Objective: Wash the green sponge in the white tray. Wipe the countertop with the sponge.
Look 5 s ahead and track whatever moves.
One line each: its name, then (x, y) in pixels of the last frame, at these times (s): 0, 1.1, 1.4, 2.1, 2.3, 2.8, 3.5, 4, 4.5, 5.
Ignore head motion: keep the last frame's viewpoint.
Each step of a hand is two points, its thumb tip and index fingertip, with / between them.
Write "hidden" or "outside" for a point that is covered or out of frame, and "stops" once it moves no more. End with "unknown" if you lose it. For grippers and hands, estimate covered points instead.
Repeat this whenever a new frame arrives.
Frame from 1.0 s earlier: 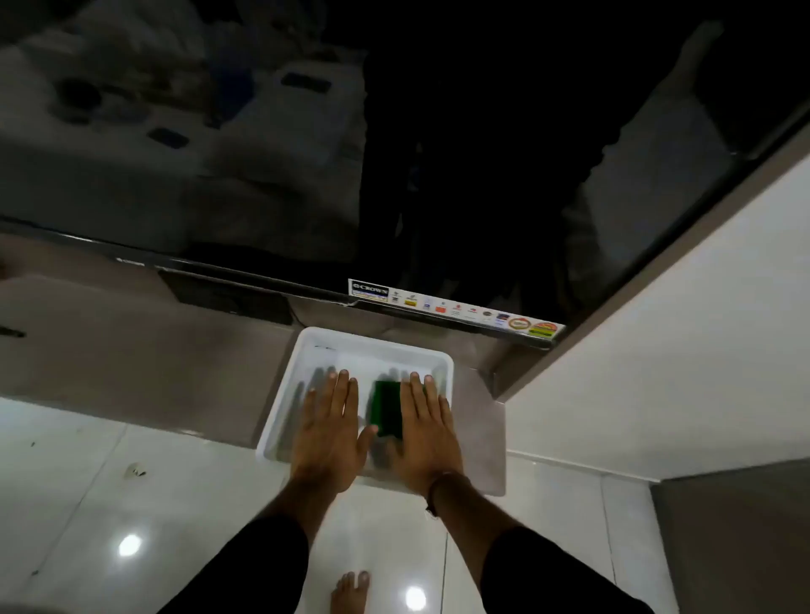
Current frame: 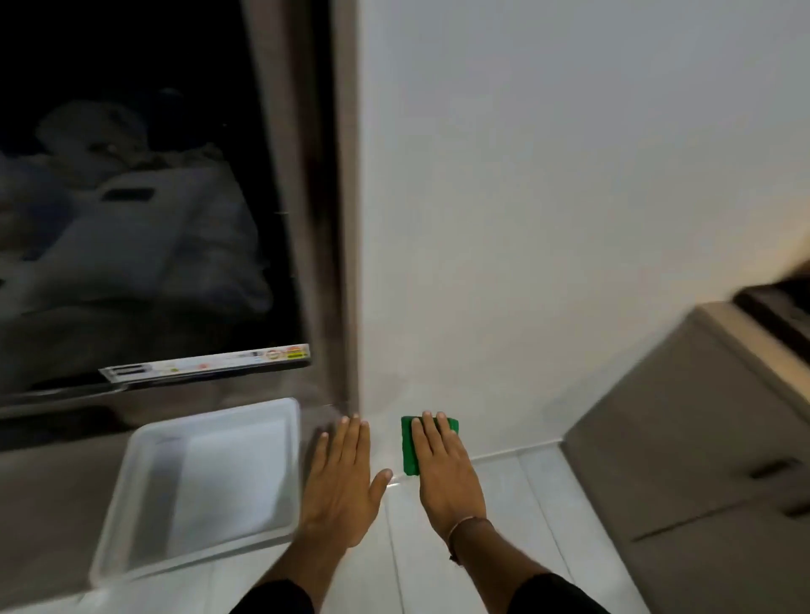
green sponge: (428, 443) outside outside outside outside outside outside outside outside outside
left hand: (390, 468)/(363, 421) outside outside outside outside outside outside outside outside outside
right hand: (431, 470)/(422, 418) outside outside outside outside outside outside outside outside outside

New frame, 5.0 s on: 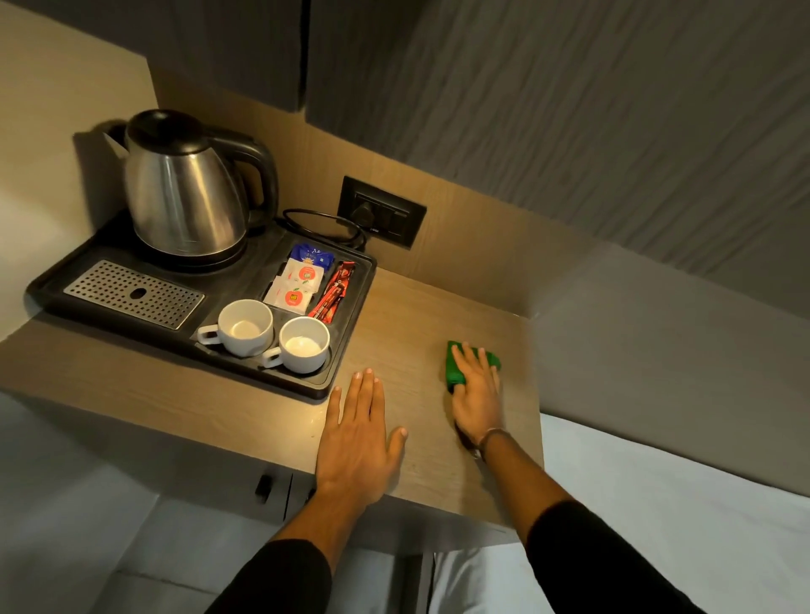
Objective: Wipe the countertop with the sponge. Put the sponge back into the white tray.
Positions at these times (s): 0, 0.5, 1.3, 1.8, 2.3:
green sponge: (471, 366) (479, 398) outside hidden hidden
left hand: (404, 426)/(373, 378) (407, 427)/(376, 376) outside unknown
right hand: (465, 389)/(460, 346) (478, 418)/(465, 372) outside unknown

